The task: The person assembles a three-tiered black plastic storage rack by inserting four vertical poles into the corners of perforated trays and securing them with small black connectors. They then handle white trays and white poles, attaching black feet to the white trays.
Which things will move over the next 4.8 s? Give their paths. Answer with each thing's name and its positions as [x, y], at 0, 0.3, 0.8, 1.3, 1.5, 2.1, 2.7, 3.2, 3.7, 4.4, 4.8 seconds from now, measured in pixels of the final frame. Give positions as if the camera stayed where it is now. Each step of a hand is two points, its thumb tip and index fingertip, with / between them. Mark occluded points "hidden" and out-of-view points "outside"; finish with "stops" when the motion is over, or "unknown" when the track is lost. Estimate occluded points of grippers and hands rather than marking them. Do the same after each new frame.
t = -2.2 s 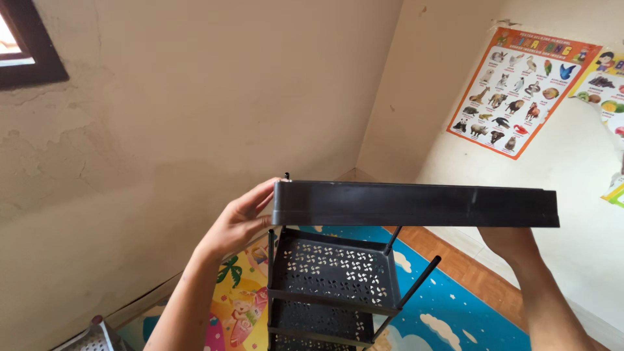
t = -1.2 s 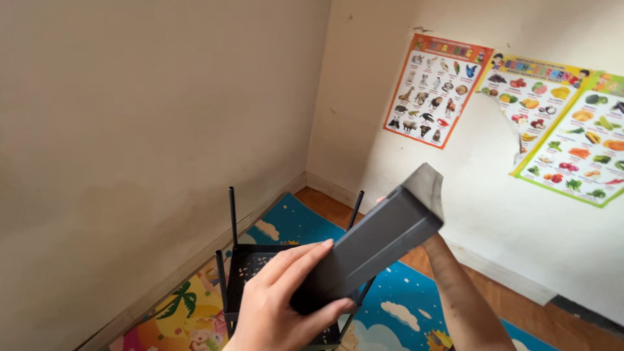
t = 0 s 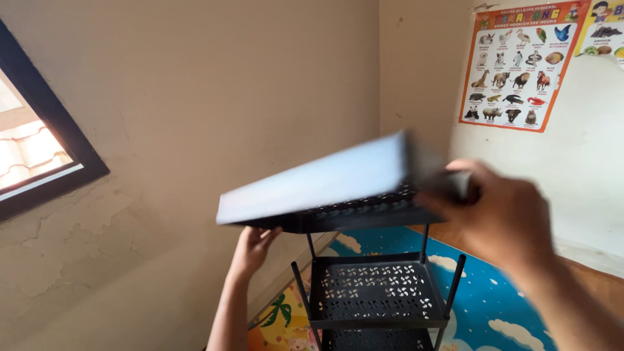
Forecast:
black perforated tray: [341, 193] [384, 190] [379, 218] [376, 230] [376, 230] [374, 232] [365, 233] [366, 238] [368, 237] [365, 237] [361, 235]
left hand: [279, 231]/[277, 217] [283, 211]/[286, 194] [293, 213]/[297, 211] [294, 226]/[295, 223] [293, 227]/[295, 223] [293, 234]/[294, 226] [290, 241]/[290, 231] [293, 241]/[292, 230] [296, 237]/[294, 225] [349, 219]/[341, 194] [439, 204]/[450, 197]
right hand: [433, 201]/[454, 178] [481, 167]/[482, 196] [454, 196]/[452, 217] [446, 209]/[444, 230] [445, 210]/[445, 230] [446, 212]/[445, 232] [446, 234]/[458, 260] [455, 242]/[460, 258] [455, 243]/[461, 260] [445, 215]/[436, 210] [444, 211]/[434, 210]

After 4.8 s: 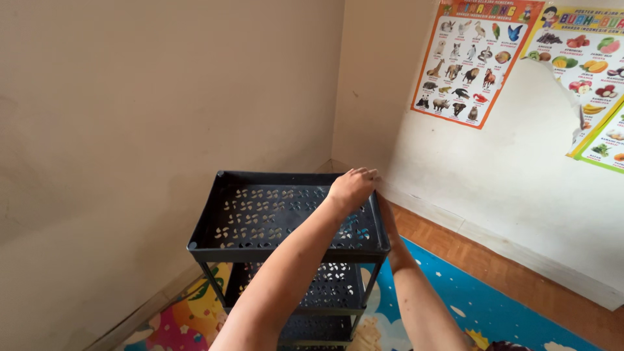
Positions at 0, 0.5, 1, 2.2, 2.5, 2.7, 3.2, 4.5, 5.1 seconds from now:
black perforated tray: [289, 214] [288, 217] [286, 230] [300, 226] [301, 223] [297, 222] [297, 220] [261, 226] [261, 226]
small black hook clip: hidden hidden hidden hidden hidden hidden hidden [289, 330] [276, 325]
left hand: [367, 186]/[378, 179] [364, 184]/[366, 185] [358, 202]/[369, 178] [213, 184]/[223, 186] [216, 185]/[219, 181] [227, 189]/[210, 178] [230, 190]/[200, 175] [289, 342]/[285, 322] [282, 335]/[280, 329]
right hand: [375, 191]/[366, 190] [371, 197]/[366, 192] [371, 186]/[377, 193] [374, 199]/[380, 205] [373, 197]/[379, 206] [370, 198]/[376, 205] [370, 195]/[377, 203] [346, 301]/[300, 270] [338, 299]/[305, 282]

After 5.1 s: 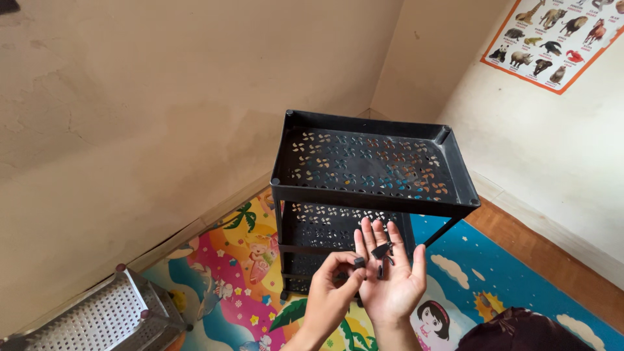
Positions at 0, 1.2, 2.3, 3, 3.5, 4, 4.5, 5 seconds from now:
small black hook clip: [359, 262] [350, 251] [355, 248] [326, 192] hidden hidden hidden hidden
small black hook clip: [380, 271] [364, 249] [365, 246] [377, 202] [371, 194] [369, 193] [370, 198] [377, 200]
small black hook clip: [382, 251] hidden [396, 269] hidden hidden hidden hidden [428, 229]
left hand: [366, 272]/[362, 266] [357, 259]/[358, 248] [357, 255]/[361, 239] [329, 195]/[332, 185] [329, 199]/[329, 193] [329, 200]/[329, 194] [328, 199]/[329, 193] [325, 197]/[331, 186]
right hand: [424, 247]/[389, 227] [383, 250]/[377, 242] [372, 258]/[376, 237] [373, 208]/[385, 192] [370, 202]/[383, 188] [370, 201]/[381, 188] [369, 209]/[380, 195] [422, 231]/[420, 210]

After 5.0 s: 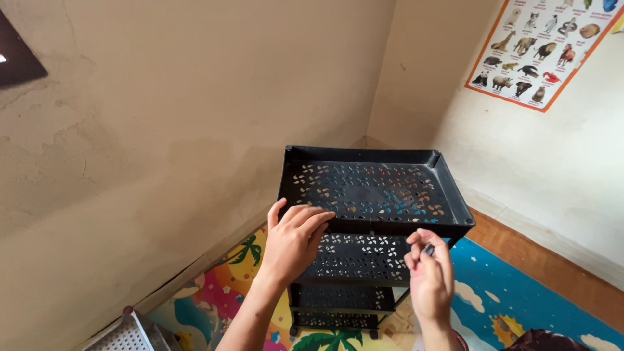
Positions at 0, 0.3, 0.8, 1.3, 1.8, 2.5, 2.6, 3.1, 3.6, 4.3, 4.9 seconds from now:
black perforated tray: [369, 191] [369, 191] [369, 191] [369, 191] [369, 191] [369, 191] [369, 191] [369, 191] [369, 191] [309, 196] [199, 184]
black tiered rack with poles: [351, 279] [351, 279] [351, 279] [351, 279] [351, 279] [351, 279] [351, 279] [351, 279] [351, 276] [307, 279] [228, 266]
small black hook clip: hidden [333, 222] [333, 222] [333, 222] [333, 222] [333, 222] [333, 222] [333, 222] [333, 222] [257, 235] [145, 224]
small black hook clip: [371, 227] [371, 227] [371, 227] [371, 227] [371, 227] [371, 227] [371, 227] [371, 227] [371, 227] [300, 234] [187, 207]
small black hook clip: [428, 250] [420, 254] [386, 259] [395, 267] [420, 226] [415, 228] [413, 229] [409, 234] [409, 234] [351, 235] [251, 198]
left hand: [326, 224]/[331, 212] [365, 264]/[366, 242] [382, 268]/[383, 252] [389, 273]/[398, 254] [358, 256]/[360, 231] [318, 243]/[311, 215] [318, 242]/[311, 214] [295, 252]/[287, 232] [290, 271]/[285, 257] [238, 279]/[238, 278] [160, 300]/[161, 299]
right hand: [422, 251]/[418, 231] [426, 251]/[425, 244] [401, 266]/[398, 249] [397, 281]/[399, 272] [418, 236]/[429, 221] [410, 233]/[419, 220] [408, 233]/[417, 221] [422, 256]/[435, 238] [419, 279]/[419, 273] [372, 278]/[373, 274] [288, 240]/[290, 232]

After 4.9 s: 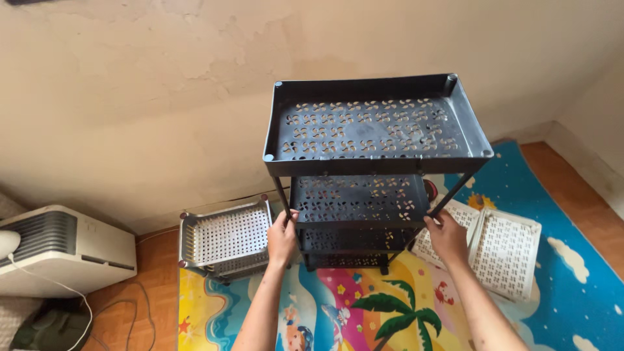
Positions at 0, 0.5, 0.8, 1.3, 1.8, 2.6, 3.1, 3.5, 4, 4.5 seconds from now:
black perforated tray: [371, 129] [346, 107] [344, 105] [347, 102] [331, 66] hidden hidden hidden hidden hidden
black tiered rack with poles: [359, 216] [343, 197] [341, 192] [341, 189] [330, 176] [330, 176] [330, 176] [330, 176] [330, 176] [322, 185]
small black hook clip: [330, 167] [305, 132] [305, 132] [320, 128] hidden hidden hidden hidden hidden hidden
small black hook clip: [375, 166] [348, 127] [345, 126] [356, 124] hidden hidden hidden hidden hidden hidden
small black hook clip: [420, 166] [397, 127] [396, 127] [395, 123] hidden hidden hidden hidden hidden hidden
small gray tiered basket rack: [226, 239] [226, 239] [226, 239] [226, 239] [226, 239] [218, 233] [219, 224] [218, 227] [207, 230] [207, 230]
left hand: [295, 214]/[295, 214] [288, 207]/[285, 201] [287, 203]/[284, 197] [289, 197]/[285, 193] [254, 221]/[241, 210] [177, 259]/[162, 262] [177, 256]/[161, 257] [172, 259]/[154, 262] [272, 236]/[260, 222] [271, 223]/[270, 221]
right hand: [426, 218]/[431, 211] [408, 186]/[412, 181] [405, 179]/[408, 174] [402, 176]/[405, 173] [398, 171]/[403, 164] [250, 237]/[253, 235] [249, 234]/[251, 232] [247, 241]/[254, 233] [382, 210]/[394, 204] [376, 196]/[380, 197]

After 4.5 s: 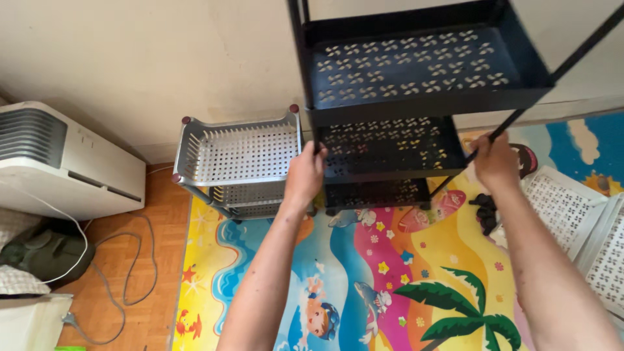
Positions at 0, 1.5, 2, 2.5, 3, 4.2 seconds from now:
black tiered rack with poles: [400, 112] [363, 145] stops
left hand: [322, 152]/[321, 150] [406, 237]/[407, 228] [482, 254]/[471, 243] [505, 241]/[492, 225] [495, 272]/[482, 255] [501, 236]/[489, 245]
right hand: [483, 137]/[487, 139] [518, 240]/[527, 233] outside outside outside [551, 316]/[612, 334]

